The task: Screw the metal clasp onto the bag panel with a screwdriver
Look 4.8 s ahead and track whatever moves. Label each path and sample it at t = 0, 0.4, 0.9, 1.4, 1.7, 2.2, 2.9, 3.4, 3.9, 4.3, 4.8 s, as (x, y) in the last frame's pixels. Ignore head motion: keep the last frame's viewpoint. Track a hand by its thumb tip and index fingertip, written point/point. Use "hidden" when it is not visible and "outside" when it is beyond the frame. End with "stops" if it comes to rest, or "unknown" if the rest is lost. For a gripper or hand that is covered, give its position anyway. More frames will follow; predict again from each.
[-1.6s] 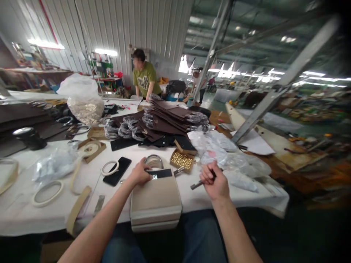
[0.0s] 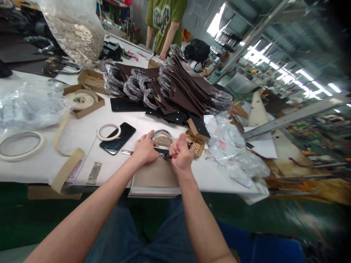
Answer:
flat metal screwdriver tool with black grip: (179, 151) (169, 144) (178, 149) (173, 147) (169, 143) (170, 145) (175, 153) (169, 152) (161, 146) (168, 154) (167, 145)
right hand: (183, 133)/(180, 149) (167, 119)/(169, 135) (189, 127)/(184, 144) (176, 127)/(173, 143) (175, 113)/(175, 130) (171, 122)/(171, 138) (177, 133)/(173, 148) (173, 133)/(170, 149) (159, 118)/(165, 132) (172, 135)/(169, 151) (170, 114)/(172, 130)

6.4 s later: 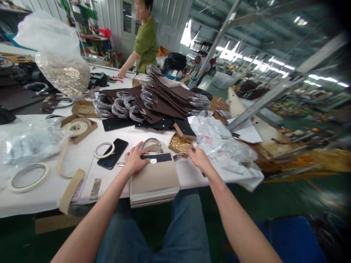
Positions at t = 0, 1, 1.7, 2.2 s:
flat metal screwdriver tool with black grip: (198, 161) (207, 172) stops
brown bag panel with beige lining, handles and clasp: (154, 178) (162, 179) (183, 183) (185, 200)
left hand: (149, 161)/(149, 155) (148, 155)/(144, 144) (158, 204)/(148, 185) (144, 193)/(159, 177)
right hand: (185, 145)/(190, 153) (173, 164)/(169, 164) (210, 180)/(200, 170) (159, 212)/(159, 184)

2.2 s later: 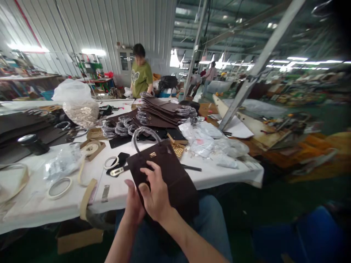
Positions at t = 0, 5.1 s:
brown bag panel with beige lining, handles and clasp: (165, 183) (152, 182)
left hand: (135, 180)/(150, 173) (136, 170)/(133, 172)
right hand: (141, 185)/(143, 171) outside

